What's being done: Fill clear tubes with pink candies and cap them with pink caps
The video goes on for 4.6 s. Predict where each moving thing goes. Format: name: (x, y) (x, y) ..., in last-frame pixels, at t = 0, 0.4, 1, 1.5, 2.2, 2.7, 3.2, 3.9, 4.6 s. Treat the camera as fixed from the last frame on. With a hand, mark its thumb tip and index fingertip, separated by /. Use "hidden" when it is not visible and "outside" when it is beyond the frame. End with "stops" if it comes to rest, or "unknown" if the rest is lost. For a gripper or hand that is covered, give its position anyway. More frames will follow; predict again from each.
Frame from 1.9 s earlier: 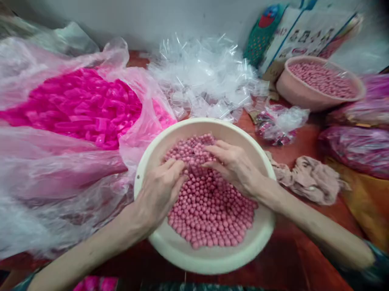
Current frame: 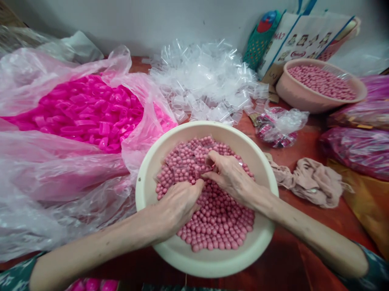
small clear plastic tube: (204, 166) (203, 170) (201, 173) (198, 168) stops
small clear plastic tube: (238, 161) (238, 161) (238, 161) (234, 161) (230, 162) (230, 173) hidden hidden (204, 197)
left hand: (193, 204)/(206, 188) (198, 187)/(194, 188) (194, 184)/(195, 182) (196, 176)/(198, 167) (190, 167)/(188, 176) (196, 193)/(191, 197) (201, 200)/(195, 207) (191, 204)/(188, 211) (199, 204)/(200, 201)
right hand: (209, 177)/(205, 164) (207, 172)/(214, 170) (203, 177)/(210, 176) (206, 172)/(210, 173) (232, 167)/(226, 160) (241, 177)/(231, 167) (234, 194)/(217, 182) (221, 202)/(211, 207) (205, 207)/(205, 206)

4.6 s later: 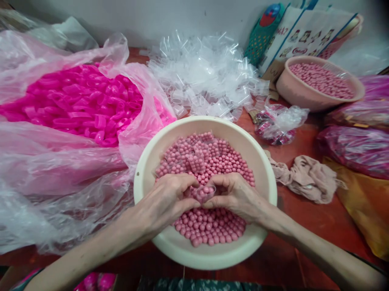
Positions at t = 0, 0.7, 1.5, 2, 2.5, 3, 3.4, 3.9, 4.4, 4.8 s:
small clear plastic tube: (204, 192) (198, 185) (219, 153) (216, 156) stops
small clear plastic tube: hidden hidden hidden (203, 191) (203, 189) (203, 188) (206, 189) (203, 197) (199, 185) (187, 168)
left hand: (198, 199)/(199, 196) (200, 191)/(199, 192) (189, 201)/(203, 183) (199, 189)/(195, 188) (189, 204)/(188, 215) (202, 195)/(203, 190) (205, 201)/(201, 199) (203, 205)/(202, 210) (201, 191)/(199, 193) (182, 174)/(182, 177)
right hand: (204, 202)/(204, 201) (205, 193)/(199, 188) (221, 157)/(225, 160) (213, 182)/(214, 175) (236, 206)/(220, 203) (206, 197)/(210, 199) (208, 197)/(204, 185) (208, 208)/(212, 206) (203, 189)/(212, 195) (197, 178)/(193, 183)

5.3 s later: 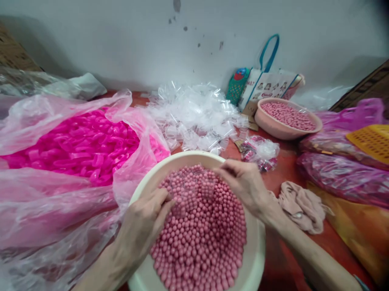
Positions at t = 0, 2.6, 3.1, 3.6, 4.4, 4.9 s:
small clear plastic tube: hidden (177, 241) (187, 240) (195, 238) hidden hidden
left hand: (171, 199)/(171, 207) (160, 256)/(178, 250) outside/(184, 261) (186, 248)/(194, 241) (188, 255)/(199, 244) (201, 241)/(199, 248)

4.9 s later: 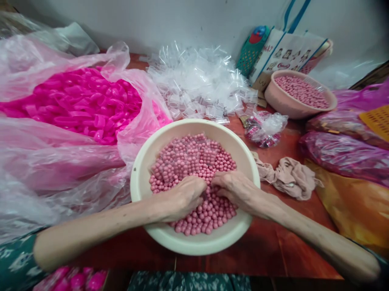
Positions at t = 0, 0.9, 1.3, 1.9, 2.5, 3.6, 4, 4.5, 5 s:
small clear plastic tube: hidden (203, 192) (212, 200) (209, 199) (208, 201) (202, 194) (203, 191) (203, 182) (201, 174)
small clear plastic tube: hidden (212, 181) (202, 179) (203, 174) (201, 173) (209, 160) (206, 155) stops
left hand: (200, 196)/(198, 201) (201, 199)/(199, 195) (216, 203)/(217, 189) (209, 203)/(217, 188) (208, 204)/(219, 189) (203, 193)/(204, 193) (201, 197)/(201, 187) (202, 186)/(201, 182) (199, 184)/(199, 182)
right hand: (220, 191)/(217, 195) (212, 188)/(213, 189) (206, 188)/(201, 177) (204, 183)/(210, 177) (205, 183)/(211, 174) (216, 160)/(217, 162) (213, 158)/(210, 161) (202, 188)/(200, 180) (202, 181)/(201, 174)

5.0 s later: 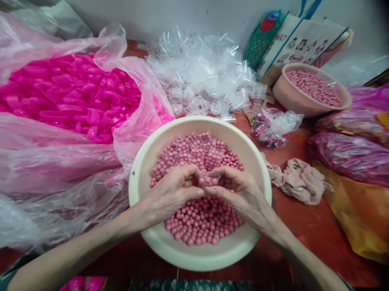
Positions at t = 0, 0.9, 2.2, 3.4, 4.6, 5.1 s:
small clear plastic tube: (208, 179) (205, 169) hidden hidden hidden hidden
small clear plastic tube: hidden hidden (207, 186) (191, 184) (183, 187) (192, 188)
left hand: (205, 191)/(205, 188) (189, 211)/(193, 216) (197, 204)/(199, 191) (196, 195)/(195, 187) (198, 196)/(203, 196) (190, 191)/(192, 191)
right hand: (209, 188)/(208, 180) (212, 175)/(213, 174) (208, 194)/(203, 190) (213, 207)/(210, 206) (192, 191)/(184, 193) (198, 192)/(193, 186)

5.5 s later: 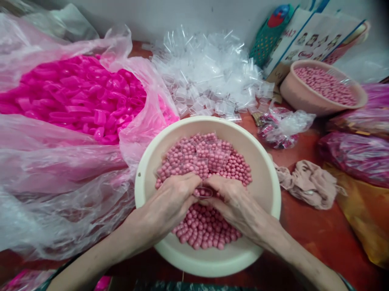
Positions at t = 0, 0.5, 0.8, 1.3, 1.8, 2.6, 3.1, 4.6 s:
small clear plastic tube: (204, 192) (204, 181) (208, 178) (206, 174) (206, 174) hidden hidden hidden
small clear plastic tube: hidden hidden hidden hidden (245, 118) (220, 178) (217, 198) hidden
left hand: (194, 195)/(201, 194) (195, 202)/(202, 190) (194, 201)/(202, 195) (198, 135)/(196, 140) (212, 128)/(210, 130) (221, 190)/(220, 188) (211, 211)/(202, 215) (208, 221)/(203, 232)
right hand: (203, 198)/(200, 192) (219, 190)/(207, 177) (222, 176)/(218, 164) (229, 121)/(230, 114) (245, 124)/(243, 124) (228, 177)/(226, 173) (233, 198)/(236, 191) (231, 207)/(220, 213)

